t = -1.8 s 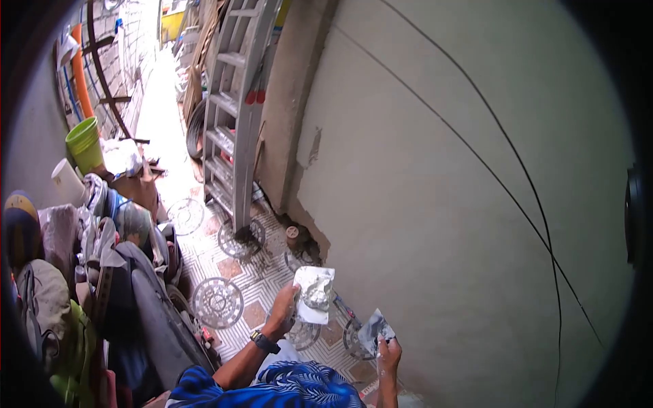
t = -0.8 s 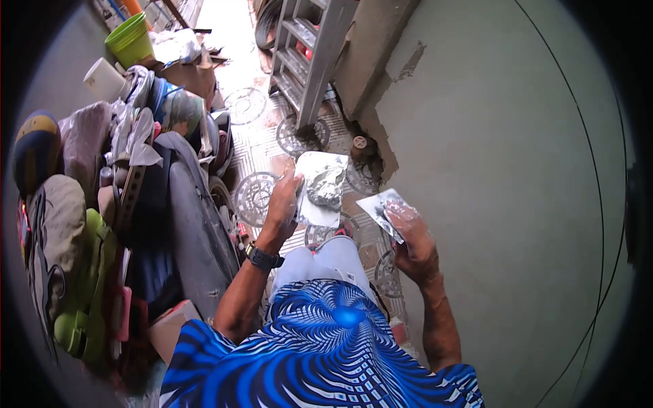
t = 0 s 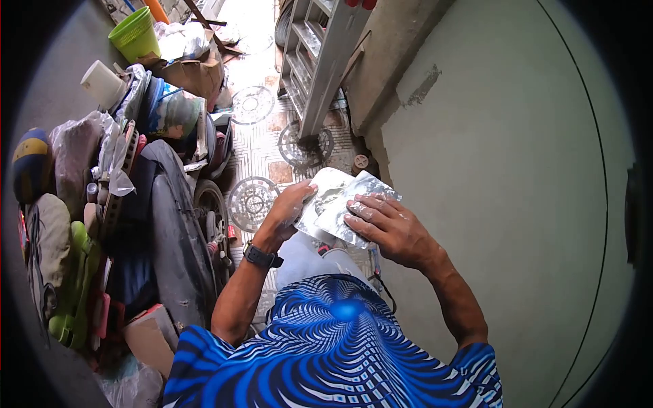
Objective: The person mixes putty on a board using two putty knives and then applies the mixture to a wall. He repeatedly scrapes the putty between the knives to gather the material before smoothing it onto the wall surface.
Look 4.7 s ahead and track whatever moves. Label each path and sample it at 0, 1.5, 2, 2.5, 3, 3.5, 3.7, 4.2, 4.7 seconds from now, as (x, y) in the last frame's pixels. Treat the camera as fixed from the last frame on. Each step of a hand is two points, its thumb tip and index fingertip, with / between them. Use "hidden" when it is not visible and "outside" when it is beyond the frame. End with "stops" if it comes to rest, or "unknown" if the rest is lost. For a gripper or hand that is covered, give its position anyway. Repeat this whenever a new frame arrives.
flat metal putty knife: (322, 202) (314, 132) (336, 137) (348, 135) (354, 141) stops
flat metal putty knife: (358, 209) (352, 145) (357, 138) (363, 116) (387, 101) (392, 98) stops
left hand: (314, 186)/(324, 188) (305, 125)/(309, 126) (329, 130)/(332, 133) (342, 130)/(347, 130) (349, 134)/(353, 137) stops
right hand: (366, 236)/(348, 218) (360, 141)/(354, 140) (362, 138)/(361, 133) (367, 122)/(364, 114) (388, 108)/(384, 103) (392, 105)/(389, 99) stops

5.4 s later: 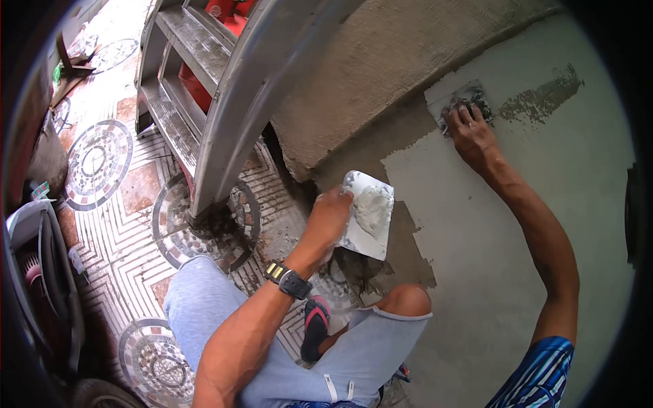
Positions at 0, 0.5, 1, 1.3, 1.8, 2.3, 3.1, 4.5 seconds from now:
flat metal putty knife: (366, 215) (367, 217) (371, 216) (365, 210) (363, 208) (365, 209) (349, 198) (340, 192)
flat metal putty knife: (462, 109) (484, 157) (458, 91) (458, 90) (471, 130) (435, 104) (460, 186) (417, 149)
left hand: (350, 193)/(353, 198) (350, 196)/(357, 199) (350, 194)/(354, 193) (350, 191)/(354, 191) (343, 188)/(349, 189) (343, 187)/(347, 189) (328, 177)/(334, 184) (318, 170)/(328, 171)
right hand: (459, 130)/(448, 108) (479, 175)/(470, 155) (460, 99)/(450, 86) (459, 100)/(452, 89) (471, 142)/(460, 127) (432, 115)/(426, 105) (462, 202)/(452, 184) (436, 159)/(420, 148)

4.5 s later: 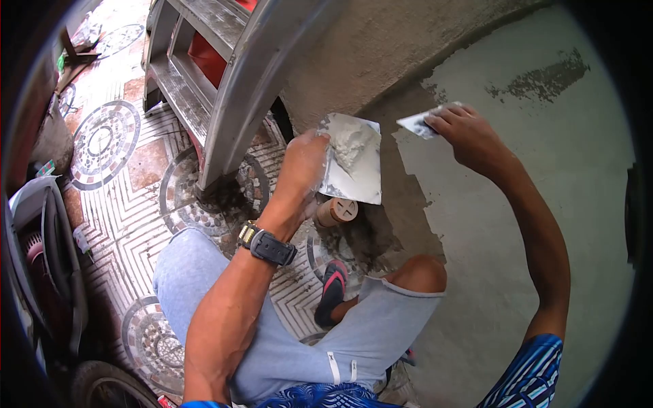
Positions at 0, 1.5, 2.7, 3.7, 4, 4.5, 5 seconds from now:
flat metal putty knife: (351, 159) (329, 151) (343, 163) (356, 169) (339, 158) (348, 165) (348, 162)
flat metal putty knife: (428, 121) (441, 118) (444, 81) (449, 109) (468, 176) (410, 101) (442, 159)
left hand: (329, 136)/(339, 138) (302, 129)/(314, 135) (320, 136)/(330, 143) (328, 144)/(336, 152) (312, 134)/(320, 141) (325, 140)/(337, 145) (326, 141)/(336, 141)
right hand: (448, 132)/(432, 120) (440, 129)/(431, 111) (443, 93)/(436, 80) (447, 126)/(446, 116) (464, 186)/(461, 170) (408, 116)/(406, 108) (438, 176)/(437, 166)

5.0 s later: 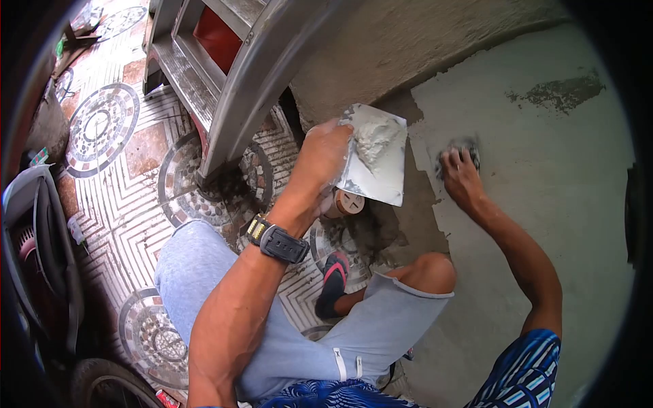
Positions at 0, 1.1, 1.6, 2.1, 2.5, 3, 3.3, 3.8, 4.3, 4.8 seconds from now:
flat metal putty knife: (372, 154) (360, 153) (363, 153) (336, 129) (334, 131) (335, 135) (337, 136) (356, 142) (335, 135) (338, 144)
flat metal putty knife: (455, 156) (409, 157) (393, 183) (426, 167) (418, 115) (406, 105) (408, 109) (421, 130) (412, 144) (404, 108)
left hand: (351, 130)/(360, 131) (345, 129)/(350, 134) (346, 136)/(351, 143) (311, 105)/(311, 115) (305, 106)/(304, 120) (303, 112)/(307, 125) (307, 114)/(308, 127) (327, 119)/(332, 128) (305, 111)/(309, 123) (308, 119)/(311, 138)
right hand: (451, 173)/(450, 162) (437, 174)/(415, 148) (427, 197)/(394, 179) (455, 174)/(446, 169) (417, 130)/(410, 114) (404, 122)/(400, 104) (405, 122)/(400, 106) (416, 146)/(412, 130) (411, 163)/(405, 143) (397, 127)/(396, 117)

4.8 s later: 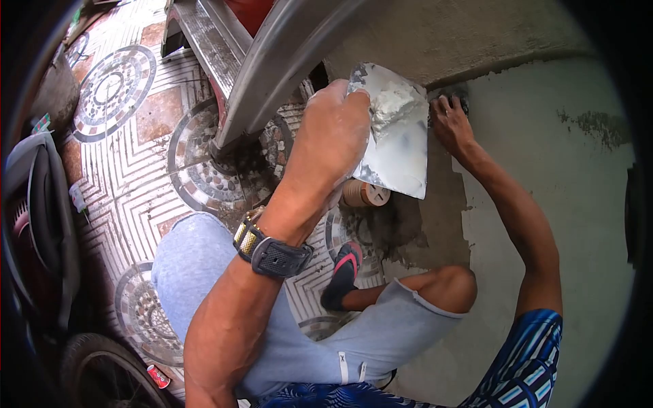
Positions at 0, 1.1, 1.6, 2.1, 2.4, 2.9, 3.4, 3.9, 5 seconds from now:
flat metal putty knife: (391, 131) (405, 168) (402, 164) (389, 146) (370, 120) (362, 117) (365, 118) (383, 125) (353, 130)
flat metal putty knife: (449, 102) (464, 176) (431, 187) (435, 201) (438, 170) (422, 123) (423, 119) (434, 139) (420, 130)
left hand: (359, 94)/(357, 118) (395, 129)/(400, 128) (391, 130)/(394, 141) (374, 122)/(367, 124) (342, 88)/(338, 101) (325, 82)/(321, 100) (334, 105)/(330, 103) (347, 107)/(348, 105) (312, 104)/(313, 105)
right hand: (439, 120)/(438, 109) (480, 201)/(476, 169) (459, 208)/(442, 182) (464, 220)/(444, 200) (470, 179)/(456, 169) (414, 138)/(414, 120) (412, 130)/(412, 116) (426, 161)/(424, 145) (412, 150)/(411, 137)

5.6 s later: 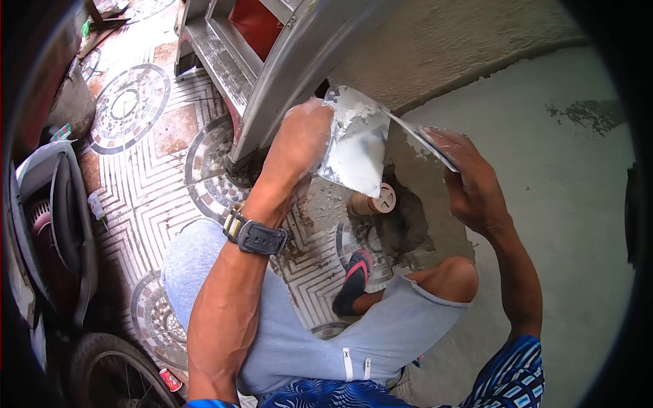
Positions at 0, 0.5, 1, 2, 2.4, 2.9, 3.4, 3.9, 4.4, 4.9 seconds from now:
flat metal putty knife: (355, 141) (359, 152) (343, 130) (329, 144) (335, 149) (317, 159) (303, 154) (323, 159) (310, 149) (365, 151)
flat metal putty knife: (425, 142) (385, 159) (414, 187) (396, 131) (406, 143) (404, 129) (396, 147) (401, 137) (397, 141) (445, 145)
left hand: (330, 114)/(335, 120) (344, 127)/(347, 125) (322, 118)/(320, 120) (305, 133)/(301, 129) (312, 145)/(308, 129) (289, 144)/(284, 143) (271, 139)/(272, 136) (294, 144)/(292, 145) (277, 133)/(274, 134) (333, 129)/(345, 136)
right hand: (446, 171)/(430, 138) (412, 174)/(386, 147) (442, 198)/(423, 181) (393, 148)/(391, 134) (398, 164)/(397, 151) (400, 143)/(399, 130) (394, 159)/(393, 146) (384, 160)/(379, 147) (409, 158)/(407, 148) (445, 190)/(450, 156)

